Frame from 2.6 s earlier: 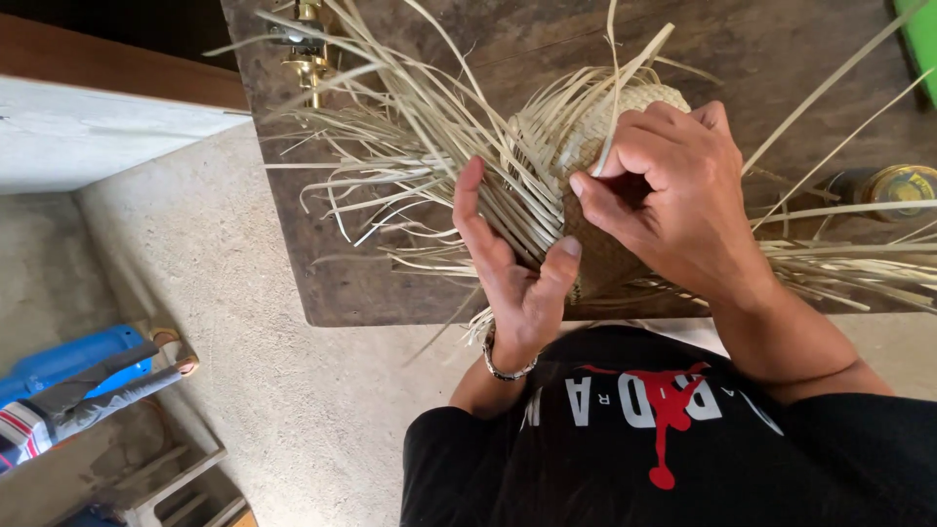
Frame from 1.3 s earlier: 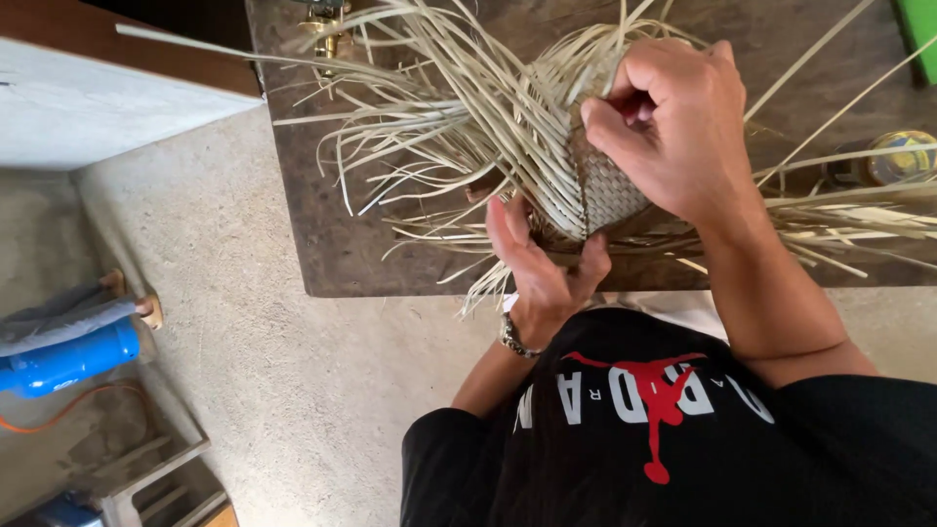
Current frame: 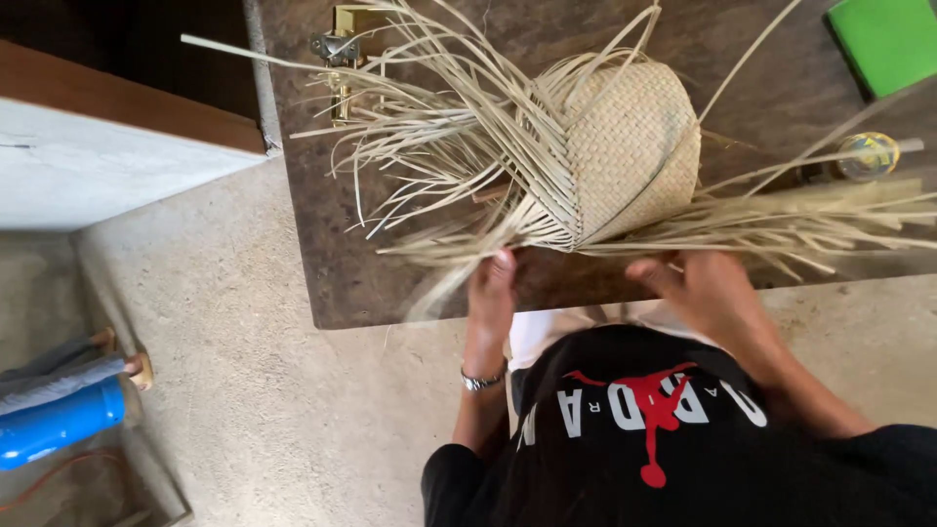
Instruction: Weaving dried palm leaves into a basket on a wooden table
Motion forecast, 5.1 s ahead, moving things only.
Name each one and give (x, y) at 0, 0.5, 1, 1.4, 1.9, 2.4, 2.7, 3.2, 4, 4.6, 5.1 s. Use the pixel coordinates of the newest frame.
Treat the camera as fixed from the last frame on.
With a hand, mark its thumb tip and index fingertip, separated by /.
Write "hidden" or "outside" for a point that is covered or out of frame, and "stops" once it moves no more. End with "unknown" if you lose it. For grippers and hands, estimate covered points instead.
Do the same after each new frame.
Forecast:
partly woven palm-leaf basket: (615, 154) (614, 147) (610, 97) (613, 148) (627, 174) (592, 221) (607, 220) (616, 185) (619, 189) (613, 182) (611, 193)
left hand: (502, 254)/(508, 249) (464, 144)/(474, 143) (448, 133)/(460, 125) (433, 157)/(439, 141) (437, 244)/(436, 222) (562, 394)/(565, 382) (591, 285)/(544, 237) (577, 250)/(570, 249) (602, 298)/(574, 318) (582, 263)/(584, 257) (575, 263)/(588, 263)
right hand: (630, 257)/(657, 271) (706, 114)/(725, 93) (769, 60)/outside (714, 154)/(706, 137) (760, 130)/(794, 117) (827, 334)/(780, 324) (623, 266)/(628, 243) (600, 230)/(609, 226) (600, 225)/(611, 229) (601, 259)/(600, 253) (612, 268)/(612, 264)

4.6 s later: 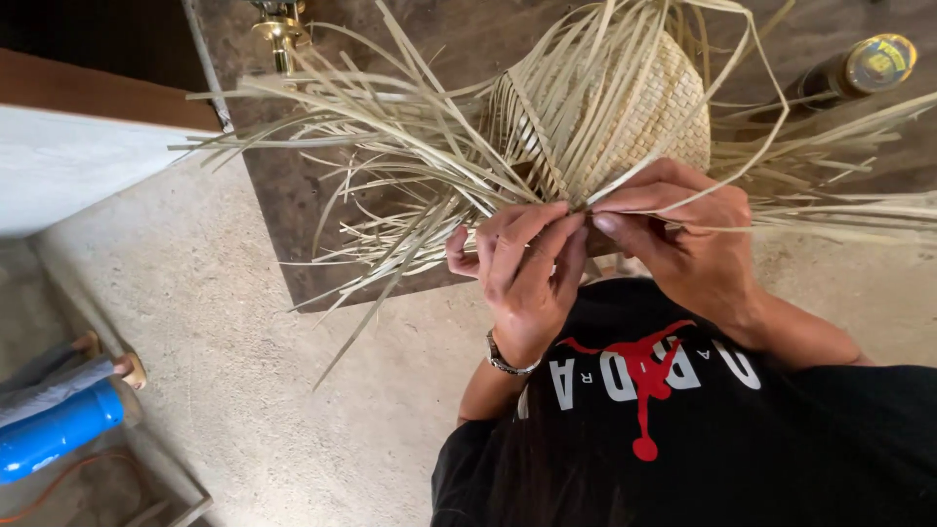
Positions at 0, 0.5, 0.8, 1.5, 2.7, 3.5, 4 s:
left hand: (577, 223)/(579, 217) (568, 223)/(582, 222) (579, 224)/(582, 213) (570, 217)/(561, 222) (559, 215)/(568, 214) (577, 224)/(565, 208) (566, 212)/(552, 230)
right hand: (598, 217)/(596, 210) (610, 225)/(609, 221) (577, 237)/(580, 237) (602, 218)/(606, 215) (617, 202)/(610, 214) (607, 202)/(610, 190) (596, 199)/(624, 221)

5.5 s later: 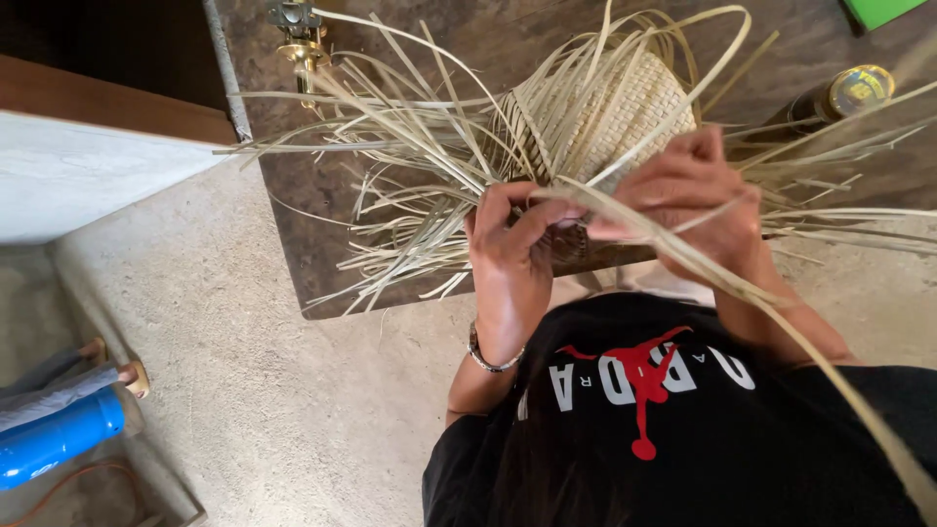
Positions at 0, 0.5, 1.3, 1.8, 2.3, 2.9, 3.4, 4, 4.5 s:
partly woven palm-leaf basket: (603, 143) (602, 143) (605, 147) (603, 147) (601, 146) (601, 143) (589, 140) (574, 148) (586, 152)
left hand: (553, 213)/(569, 201) (575, 222)/(569, 201) (555, 204)/(536, 215) (559, 206)/(564, 195) (564, 212)/(560, 194) (567, 204)/(559, 208) (534, 188)/(512, 205) (536, 195)/(541, 185) (553, 191)/(560, 184)
right hand: (606, 223)/(602, 223) (586, 206)/(600, 183) (596, 197)/(618, 201) (587, 213)/(583, 224) (558, 204)/(555, 194) (585, 188)/(599, 199) (590, 186)/(618, 175) (572, 171)/(582, 166) (573, 155)/(575, 167)

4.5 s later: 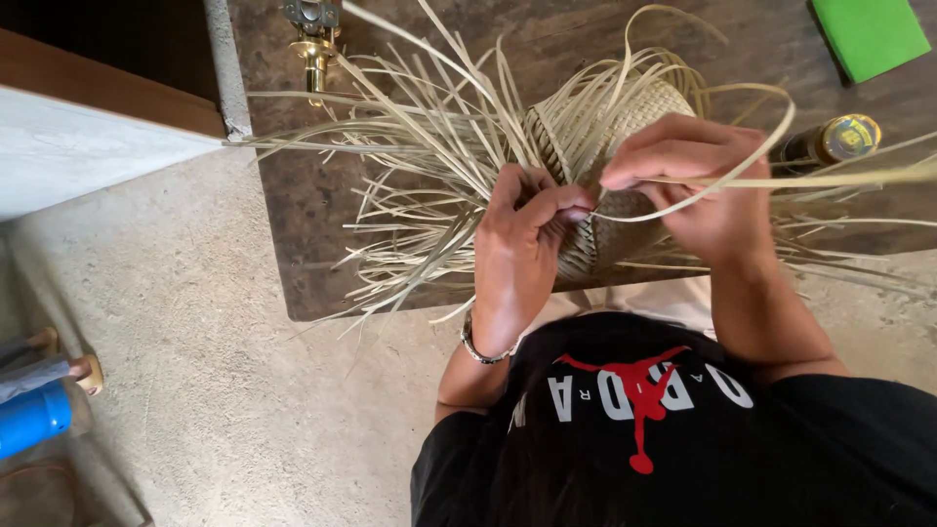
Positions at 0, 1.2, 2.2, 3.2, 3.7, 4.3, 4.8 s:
partly woven palm-leaf basket: (615, 164) (622, 150) (613, 168) (636, 148) (637, 148) (644, 162) (648, 148)
left hand: (577, 200)/(586, 194) (574, 193)/(554, 212) (560, 194)/(581, 186) (587, 174)/(569, 197) (556, 213)/(513, 211) (573, 188)/(505, 164) (603, 219)/(529, 191)
right hand: (601, 166)/(603, 177) (609, 187)/(631, 209) (609, 140)/(603, 162) (603, 170)/(636, 194) (608, 171)/(639, 198) (609, 182)/(640, 202) (608, 177)/(625, 181)

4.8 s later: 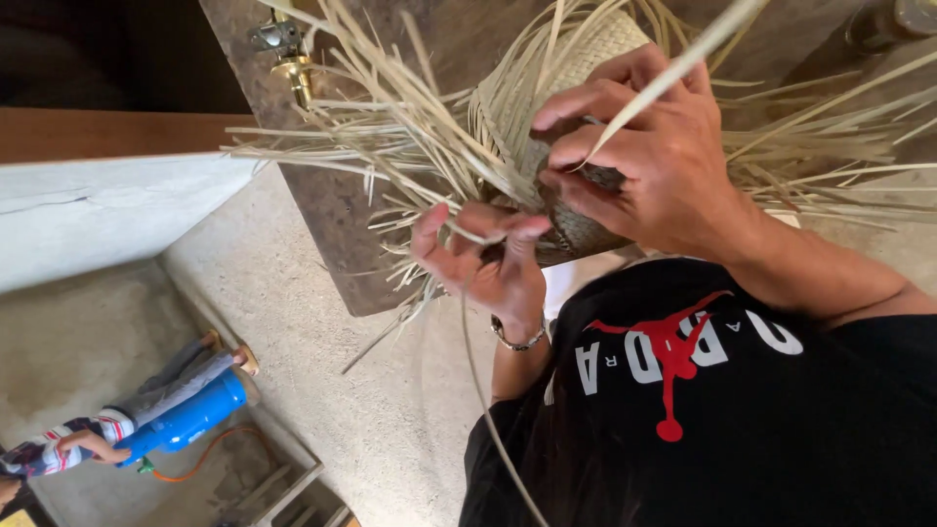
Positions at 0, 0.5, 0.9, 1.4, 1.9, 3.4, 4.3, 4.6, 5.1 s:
partly woven palm-leaf basket: (571, 124) (567, 149) (572, 134) (559, 115) (556, 127) (589, 183) (556, 176) (530, 165) (498, 168)
left hand: (538, 216)/(443, 210) (589, 261)/(515, 269) (569, 249)/(505, 243) (537, 216)/(450, 184) (522, 179)/(409, 144) (545, 246)/(467, 212) (239, 348)/(190, 358) (494, 272)/(462, 229) (393, 217)/(408, 137)
right hand: (536, 167)/(554, 168) (534, 169)/(555, 173) (533, 172)/(555, 172) (535, 162)/(552, 169) (534, 164)/(549, 168) (549, 177)/(562, 181) (528, 156)/(539, 163) (532, 124)/(548, 121) (525, 112)/(543, 102)

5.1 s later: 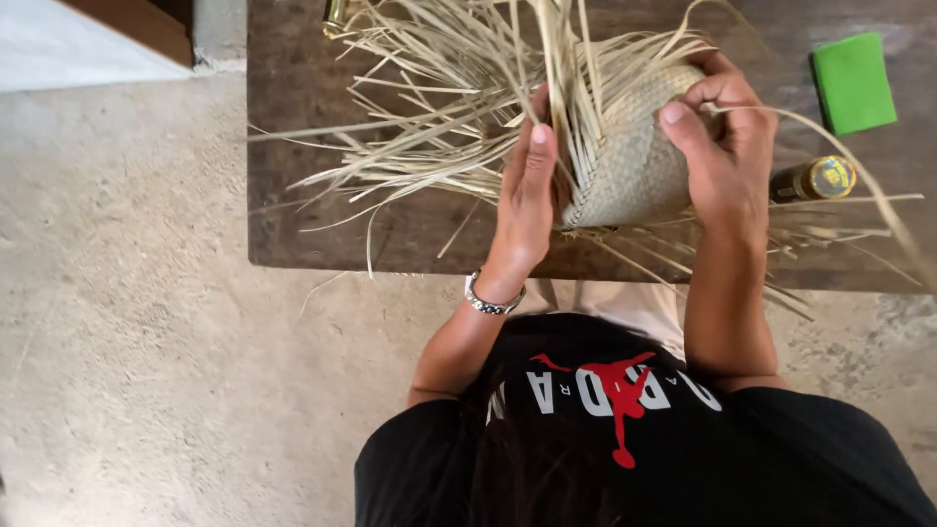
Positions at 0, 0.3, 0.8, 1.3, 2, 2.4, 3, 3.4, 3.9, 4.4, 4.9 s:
partly woven palm-leaf basket: (627, 143) (645, 87) (648, 99) (635, 130) (623, 149) (627, 147) (629, 155) (624, 136) (624, 143) (635, 128) (625, 121)
left hand: (543, 131)/(543, 83) (523, 128)/(538, 75) (528, 171)/(531, 134) (511, 254)/(477, 199) (584, 238)/(537, 194) (587, 271)/(550, 235) (603, 222)/(606, 214) (590, 217)/(579, 205) (592, 214)/(587, 203) (594, 199)/(595, 192) (576, 207)/(584, 197)
right hand: (665, 111)/(677, 113) (689, 84)/(712, 79) (673, 151)/(690, 145) (650, 170)/(660, 171) (653, 175)/(669, 177) (654, 173)/(664, 176) (627, 228)/(649, 104) (602, 207)/(634, 142) (648, 90)/(658, 92) (745, 16)/(712, 40) (617, 222)/(637, 208)

